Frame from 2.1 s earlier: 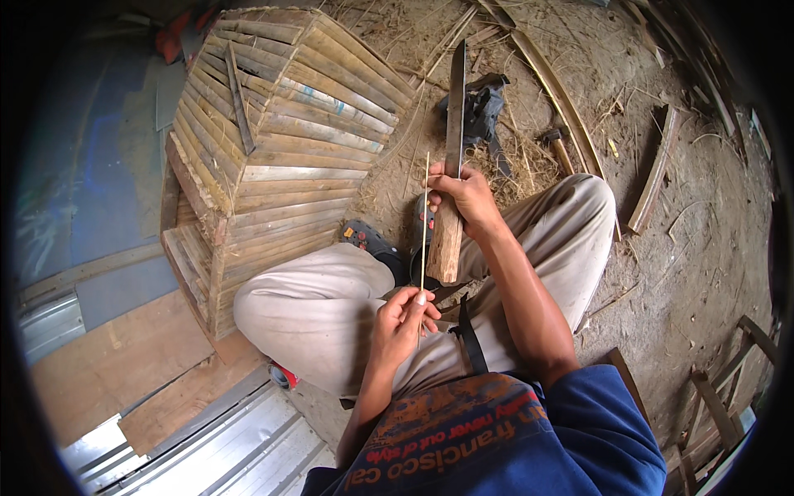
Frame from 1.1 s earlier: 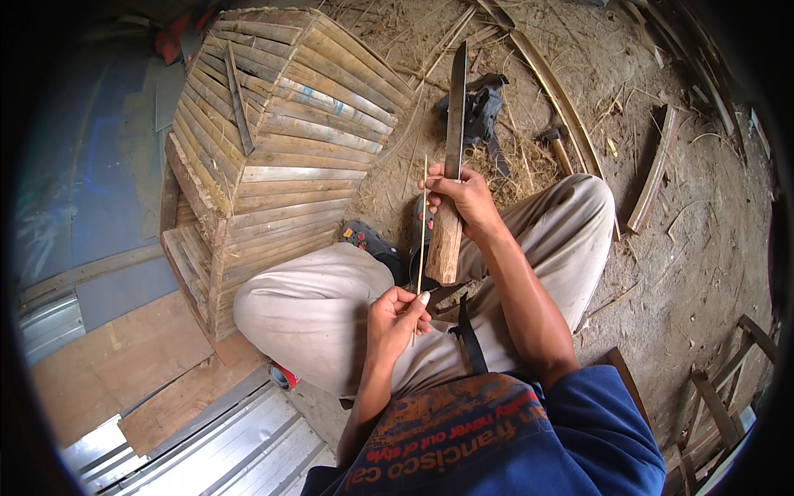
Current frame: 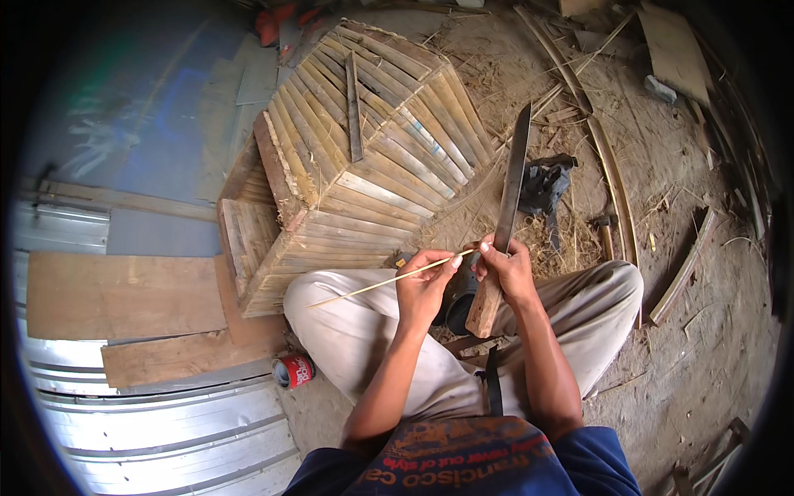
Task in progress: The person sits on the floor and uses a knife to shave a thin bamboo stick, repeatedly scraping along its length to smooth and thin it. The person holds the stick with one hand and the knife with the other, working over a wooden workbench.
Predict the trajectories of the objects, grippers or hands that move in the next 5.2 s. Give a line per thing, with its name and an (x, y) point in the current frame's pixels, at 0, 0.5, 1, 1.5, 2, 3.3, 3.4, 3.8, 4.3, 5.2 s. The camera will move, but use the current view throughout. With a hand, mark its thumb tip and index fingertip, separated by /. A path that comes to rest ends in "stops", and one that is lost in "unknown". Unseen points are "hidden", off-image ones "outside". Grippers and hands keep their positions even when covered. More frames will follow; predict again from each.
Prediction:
machete with wooden handle: (507, 217) (543, 212) (532, 206) (466, 229) (309, 255) (310, 246) (311, 245) (311, 246) stops
thin bamboo stick: (395, 279) (440, 256) (462, 279) (318, 267) (296, 241) (299, 251) (299, 257) (324, 314) (296, 249) (296, 247)
left hand: (456, 258)/(452, 254) (362, 267)/(358, 256) (436, 299)/(440, 296) (325, 292)/(339, 293) (301, 263)/(313, 265) (304, 266)/(310, 269) (304, 271)/(312, 275) (329, 345)/(340, 352) (303, 263)/(313, 268) (305, 264)/(313, 268)
right hand: (479, 245)/(480, 246) (511, 225)/(517, 226) (504, 230)/(508, 230) (465, 242)/(456, 243) (307, 262)/(339, 250) (311, 253)/(335, 234) (312, 252)/(334, 231) (311, 253)/(336, 234) (308, 256)/(335, 238) (309, 260)/(340, 245)

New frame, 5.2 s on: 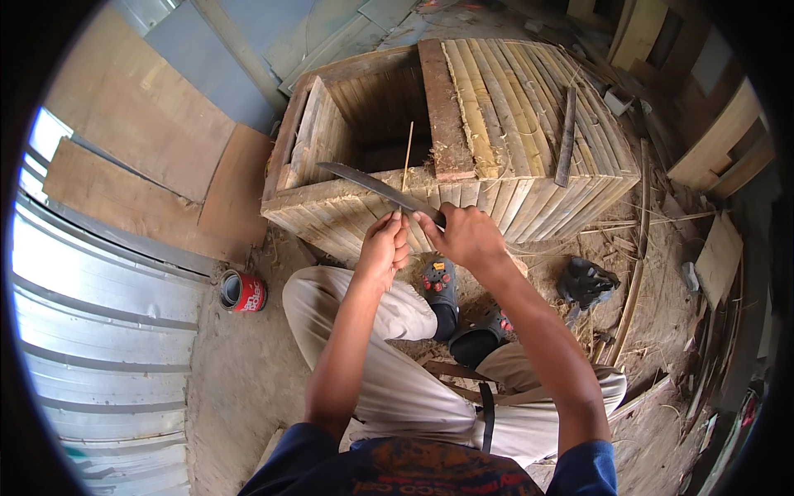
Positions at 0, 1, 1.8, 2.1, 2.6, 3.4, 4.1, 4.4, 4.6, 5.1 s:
machete with wooden handle: (421, 208) (427, 214) (432, 255) (555, 274) (571, 302) (610, 317) (542, 286) (448, 248) (411, 222) (410, 222)
thin bamboo stick: (403, 190) (381, 233) (374, 260) (486, 329) (506, 325) (519, 331) (435, 210) (384, 187) (394, 178) (391, 193)
left hand: (398, 213)/(405, 224) (375, 250)/(375, 256) (371, 303)/(380, 314) (474, 340)/(477, 351) (483, 352)/(481, 363) (490, 351)/(490, 365) (432, 251)/(435, 248) (382, 225)/(391, 228) (384, 212)/(394, 218) (380, 232)/(390, 238)
right hand: (418, 215)/(450, 224) (421, 228)/(450, 237) (447, 268)/(460, 274) (524, 286)/(518, 297) (549, 306)/(542, 311) (590, 311)/(580, 318) (539, 303)/(529, 309) (462, 269)/(471, 278) (412, 232)/(436, 240) (411, 230)/(438, 237)

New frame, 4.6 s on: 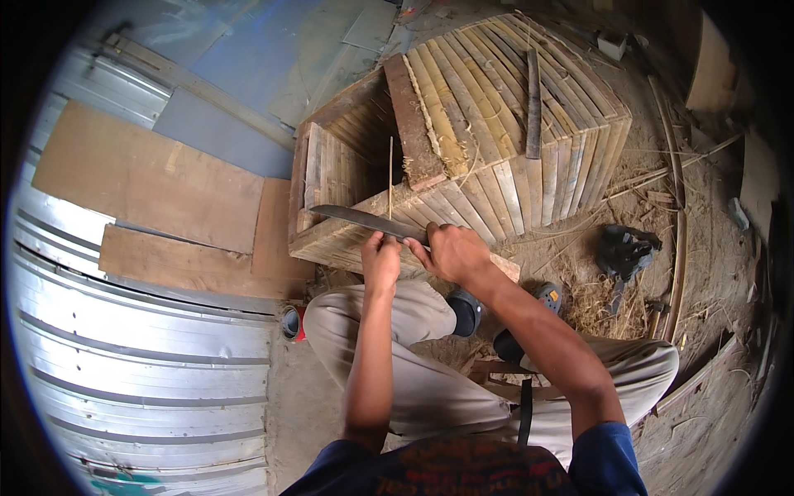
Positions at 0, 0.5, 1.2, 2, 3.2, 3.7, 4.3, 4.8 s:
machete with wooden handle: (411, 234) (412, 234) (410, 228) (418, 218) (416, 224) (410, 212) (494, 189) (409, 255)
thin bamboo stick: (390, 198) (390, 213) (380, 248) (385, 273) (396, 223) (379, 291) (433, 245) (359, 231)
left hand: (388, 231)/(399, 234) (389, 249)/(399, 253) (383, 283)/(395, 287) (383, 319)/(393, 329) (394, 253)/(403, 264) (385, 333)/(396, 340) (432, 300)/(443, 303) (349, 270)/(355, 273)
right hand: (411, 244)/(441, 245) (412, 242)/(444, 241) (410, 235)/(441, 237) (411, 225)/(446, 227) (412, 230)/(447, 227) (414, 219)/(450, 222) (476, 212)/(474, 228) (415, 268)/(441, 268)

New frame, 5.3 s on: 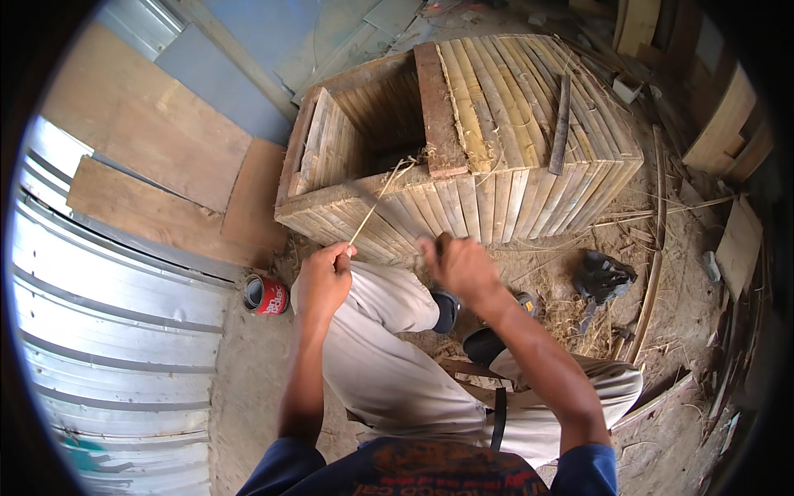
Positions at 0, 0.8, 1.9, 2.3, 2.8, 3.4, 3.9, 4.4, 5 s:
machete with wooden handle: (422, 236) (426, 232) (411, 259) (435, 237) (440, 234) (415, 279) (418, 274) (418, 265) (434, 238)
thin bamboo stick: (368, 213) (366, 220) (356, 233) stops
left hand: (347, 249)/(350, 248) (340, 260)/(341, 255) (333, 269)/(334, 263) (334, 269)/(333, 263) (331, 271)/(333, 264) (330, 267)/(333, 268) stops
right hand: (419, 245)/(445, 257) (423, 255)/(453, 265) (431, 264)/(462, 277) (430, 266)/(459, 274) (436, 262)/(464, 274) (432, 293)/(455, 291) (439, 281)/(463, 287) (435, 275)/(461, 282) (430, 265)/(457, 275)

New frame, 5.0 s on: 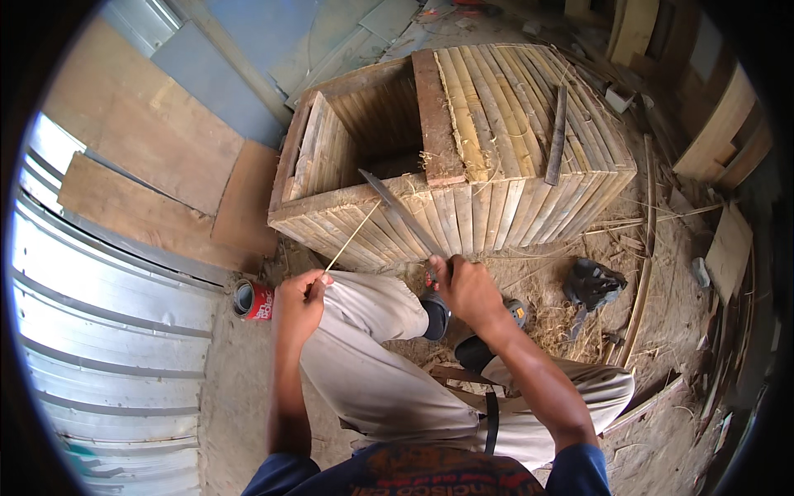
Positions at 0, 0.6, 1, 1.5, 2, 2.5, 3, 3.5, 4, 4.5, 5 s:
machete with wooden handle: (429, 246) (433, 249) (414, 282) (413, 281) (412, 283) (409, 281) (423, 273) (435, 263) (412, 265) (408, 277) (424, 263)
right hand: (425, 273)/(451, 283) (428, 287)/(453, 293) (434, 291)/(459, 299) (436, 290)/(460, 296) (433, 283)/(458, 291) (429, 288)/(456, 299) (439, 293)/(464, 302) (446, 288)/(468, 298) (434, 277)/(457, 286) stops

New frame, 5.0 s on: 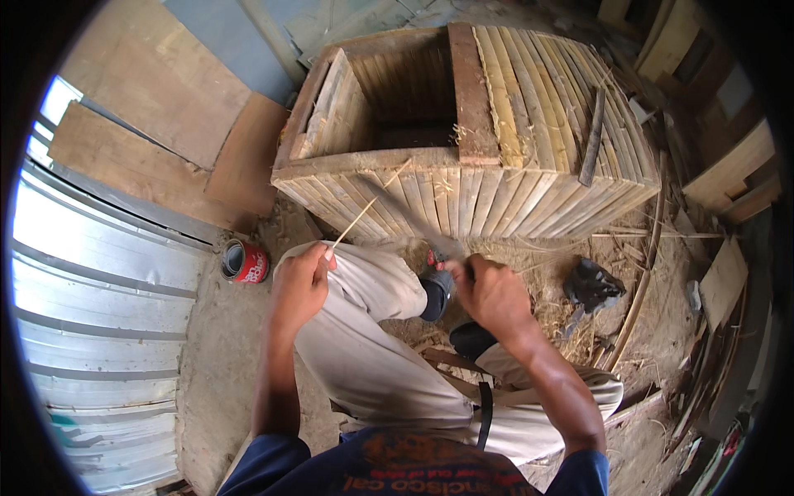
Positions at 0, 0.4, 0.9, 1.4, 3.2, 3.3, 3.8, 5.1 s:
machete with wooden handle: (440, 243) (424, 250) (433, 244) (429, 250) (417, 263) (425, 254) (418, 257) (414, 259)

